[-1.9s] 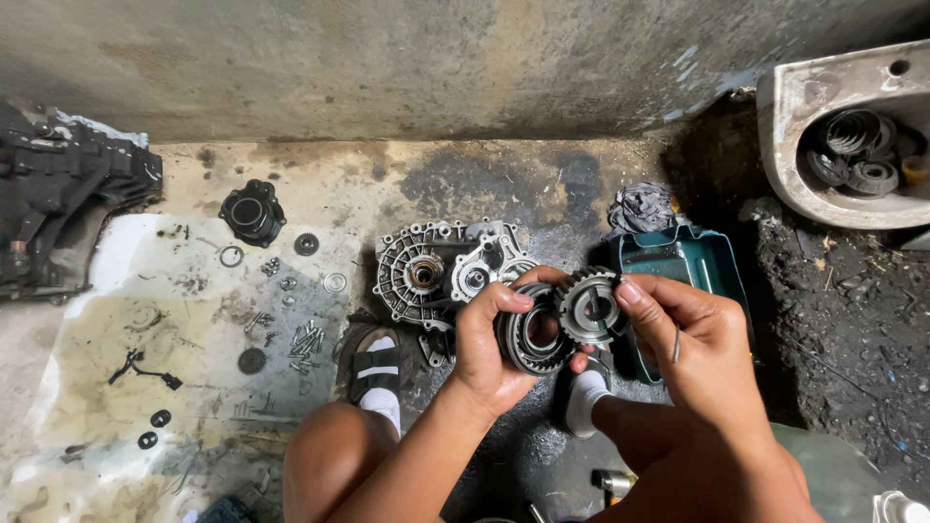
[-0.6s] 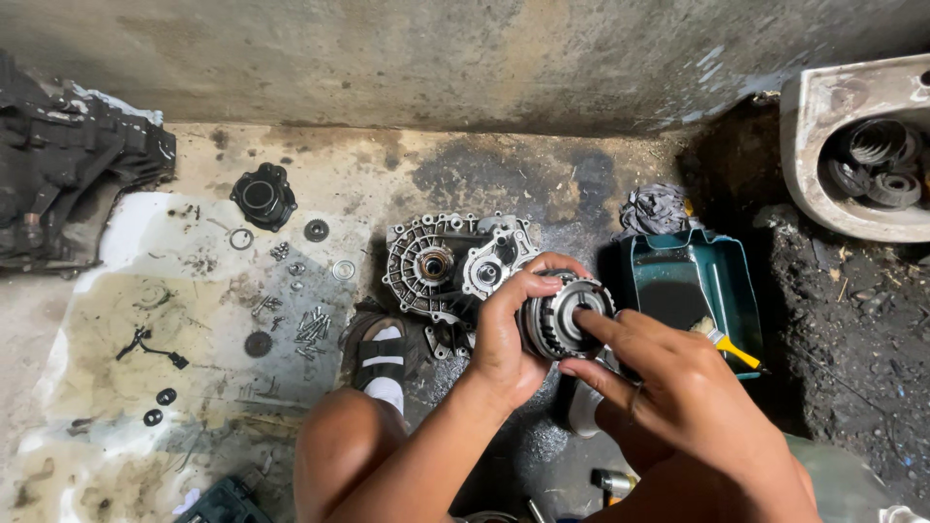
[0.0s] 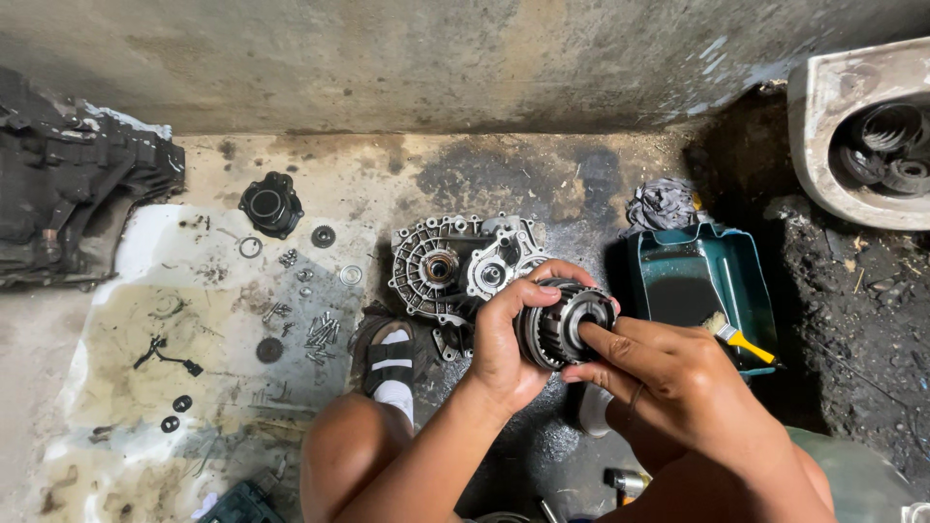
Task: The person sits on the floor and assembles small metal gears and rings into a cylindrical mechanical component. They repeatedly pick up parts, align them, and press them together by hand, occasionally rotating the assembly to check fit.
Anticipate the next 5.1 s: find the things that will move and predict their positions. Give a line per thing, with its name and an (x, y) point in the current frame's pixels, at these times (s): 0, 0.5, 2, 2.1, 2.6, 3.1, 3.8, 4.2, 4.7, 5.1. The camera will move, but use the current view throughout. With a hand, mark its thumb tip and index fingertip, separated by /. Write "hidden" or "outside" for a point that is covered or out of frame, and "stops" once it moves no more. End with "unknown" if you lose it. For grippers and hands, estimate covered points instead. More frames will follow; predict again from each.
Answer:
round gear assembly with outer sleeve: (549, 324) (553, 329) (556, 354) (557, 356) (554, 349) (550, 350) (556, 364) stops
splined metal hub: (578, 324) (584, 332) (589, 355) (590, 356) (587, 351) (584, 352) (592, 368) (596, 369) (595, 367) (590, 365)
left hand: (543, 293)/(585, 285) (549, 296)/(593, 293) (573, 305)/(604, 320) (573, 305)/(605, 321) (566, 304)/(604, 319) (564, 305)/(603, 323) (582, 313)/(619, 345) (583, 313)/(616, 339) (581, 315)/(616, 340) (573, 312)/(615, 334)
right hand: (581, 384)/(583, 332) (583, 390)/(585, 342) (622, 420)/(599, 362) (615, 419)/(596, 362) (610, 417)/(593, 358) (611, 417)/(590, 358) (651, 437)/(602, 373) (659, 440)/(608, 373) (656, 438)/(608, 369) (620, 430)/(598, 370)

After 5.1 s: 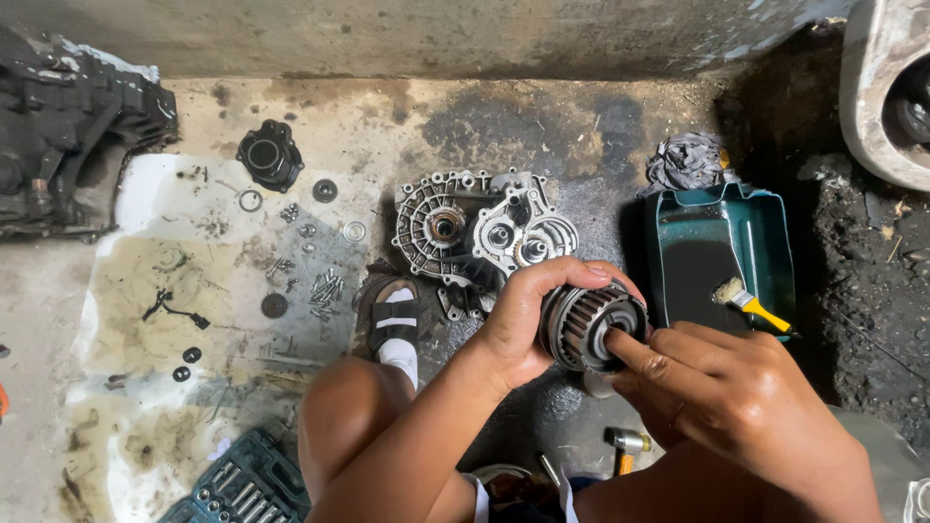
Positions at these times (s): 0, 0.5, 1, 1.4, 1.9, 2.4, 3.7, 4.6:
round gear assembly with outer sleeve: (567, 325) (564, 315) (564, 324) (567, 326) (565, 325) (570, 332) (567, 344) (554, 290)
splined metal hub: (604, 330) (601, 317) (603, 326) (605, 329) (605, 326) (612, 333) (605, 347) (582, 299)
left hand: (590, 273)/(634, 298) (579, 265)/(623, 282) (587, 273)/(627, 296) (589, 276)/(633, 295) (588, 276)/(628, 293) (596, 274)/(631, 307) (596, 290)/(624, 318) (546, 262)/(586, 248)
right hand: (632, 398)/(613, 336) (623, 386)/(609, 326) (644, 402)/(616, 334) (634, 397)/(617, 338) (628, 395)/(615, 339) (674, 408)/(627, 337) (675, 424)/(621, 350) (570, 350)/(589, 305)

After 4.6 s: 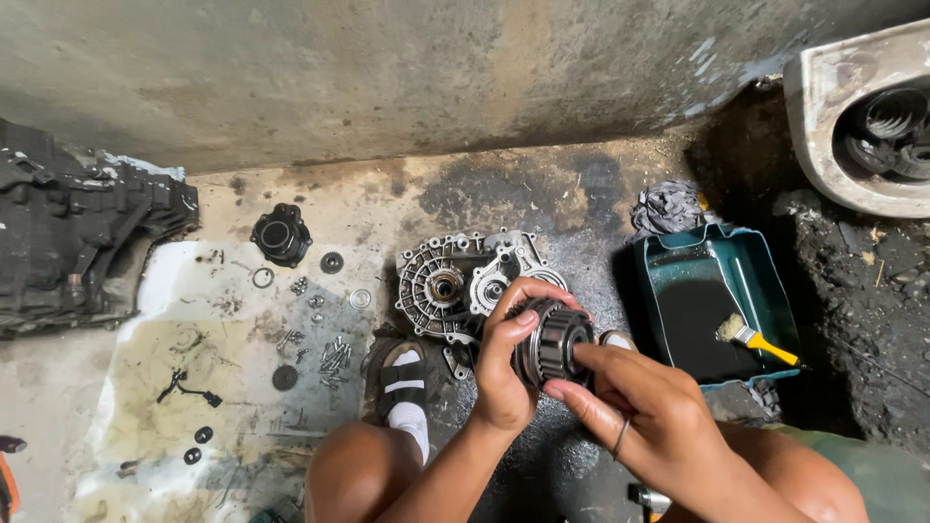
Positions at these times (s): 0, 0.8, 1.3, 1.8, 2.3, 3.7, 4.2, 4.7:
round gear assembly with outer sleeve: (538, 343) (533, 349) (531, 348) (525, 354) (523, 356) (528, 353) (537, 345) (538, 344)
thin wire spring ring: (620, 437) (613, 453) (613, 452) (610, 450) (604, 446) (608, 453) (613, 442) (670, 421)
left hand: (527, 318)/(563, 302) (523, 333)/(565, 310) (524, 338)/(564, 309) (522, 358)/(553, 312) (519, 362)/(547, 313) (522, 352)/(560, 313) (522, 331)/(561, 306) (532, 301)/(571, 311)
right hand: (560, 399)/(573, 354) (554, 408)/(572, 365) (552, 405)/(577, 360) (548, 404)/(570, 362) (543, 403)/(562, 364) (545, 418)/(572, 374) (555, 410)/(572, 363) (602, 380)/(594, 343)

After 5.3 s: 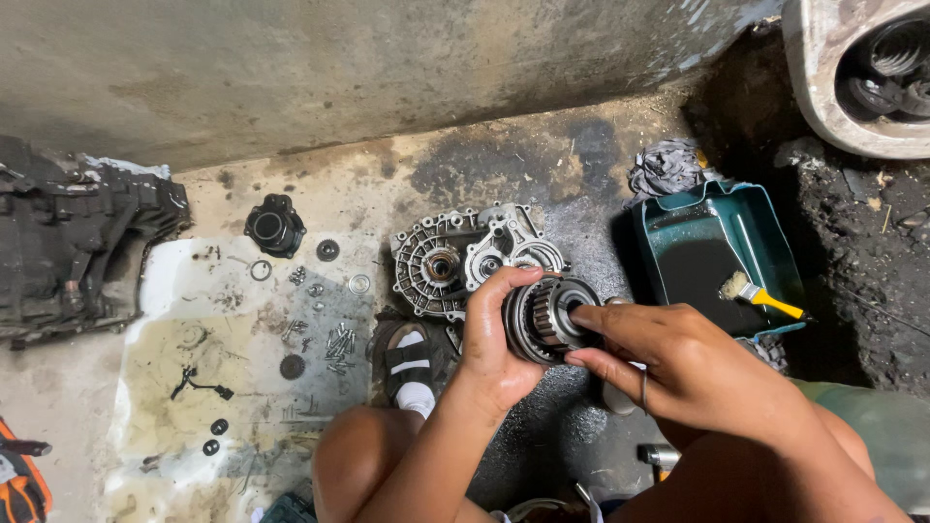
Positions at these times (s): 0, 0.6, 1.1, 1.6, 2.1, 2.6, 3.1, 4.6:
round gear assembly with outer sleeve: (538, 321) (532, 320) (518, 311) (515, 312) (524, 323) (524, 308) (522, 318) (531, 331)
splined metal hub: (565, 314) (560, 318) (549, 306) (548, 308) (554, 319) (550, 318) (548, 326) (541, 338)
thin wire spring ring: (644, 389) (635, 396) (611, 389) (607, 393) (630, 397) (604, 393) (602, 405) (736, 327)
left hand: (526, 269)/(551, 275) (520, 276)/(573, 283) (502, 282)/(550, 270) (499, 286)/(546, 269) (513, 282)/(564, 284) (523, 299)/(546, 275) (515, 300)/(549, 280) (512, 318)/(563, 302)
right hand: (581, 368)/(573, 318) (572, 372)/(569, 323) (553, 364)/(556, 315) (553, 367)/(558, 318) (576, 377)/(563, 331) (544, 369)/(556, 347) (547, 384)/(552, 352) (658, 288)/(624, 270)

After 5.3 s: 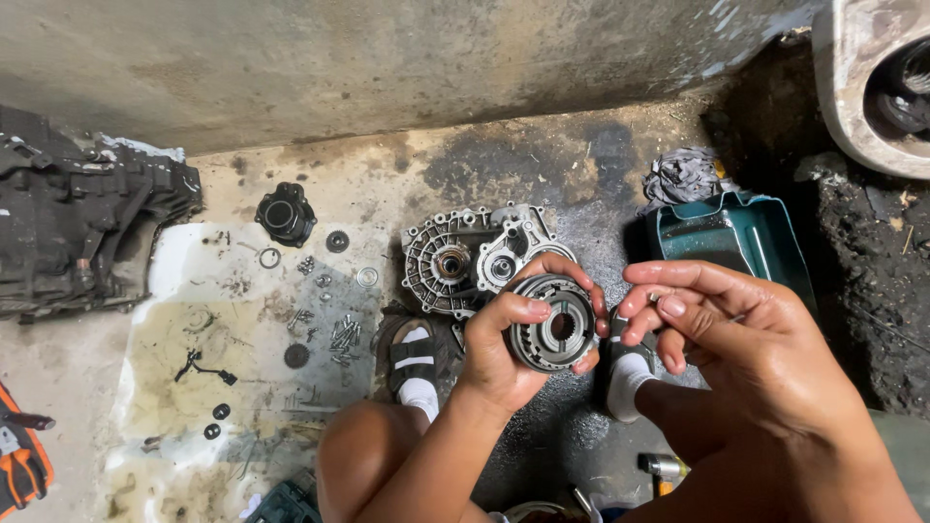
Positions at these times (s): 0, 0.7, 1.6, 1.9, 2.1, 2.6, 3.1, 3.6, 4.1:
thin wire spring ring: (719, 345) (683, 350) (685, 334) hidden hidden hidden hidden hidden (697, 319)
small metal key insert: (652, 298) (622, 314) (622, 329) (611, 315) (600, 324) (602, 335) (602, 329) (603, 324) hidden
right hand: (671, 304)/(635, 277) (683, 300)/(643, 274) (648, 335)/(629, 319) (634, 344)/(627, 314) (621, 352)/(615, 321) (621, 366)/(611, 329) (646, 392)/(593, 339) (628, 356)/(618, 324) (648, 314)/(631, 305)

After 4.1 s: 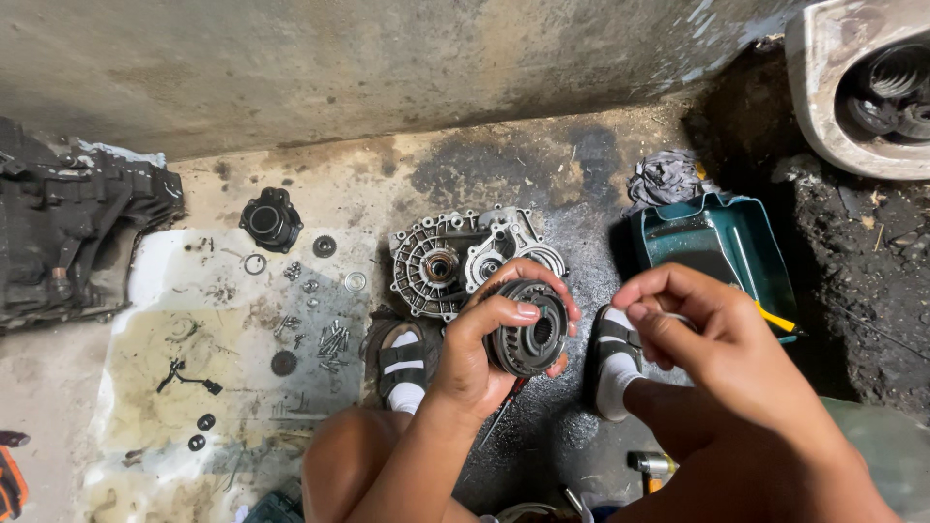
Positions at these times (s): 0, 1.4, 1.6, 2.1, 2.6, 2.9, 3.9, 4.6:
round gear assembly with outer sleeve: (523, 327) (454, 347) (426, 378) (353, 430) (372, 395) (397, 376) (472, 323) (550, 362)
splined metal hub: (538, 330) (468, 354) (441, 385) (362, 440) (375, 397) (399, 379) (478, 322) (559, 364)
small metal key insert: hidden hidden hidden hidden hidden hidden (549, 273) (563, 321)
left hand: (521, 312)/(555, 292) (434, 335)/(474, 334) (401, 382)/(444, 354) (342, 408)/(393, 381) (322, 382)/(385, 349) (352, 361)/(412, 332) (448, 294)/(493, 284) (533, 329)/(581, 334)
right hand: (632, 314)/(616, 306) (501, 380)/(511, 383) (463, 388)/(480, 392) (472, 358)/(490, 370) (465, 376)/(476, 386) (441, 389)/(454, 394) (561, 291)/(547, 276) (593, 340)/(569, 323)

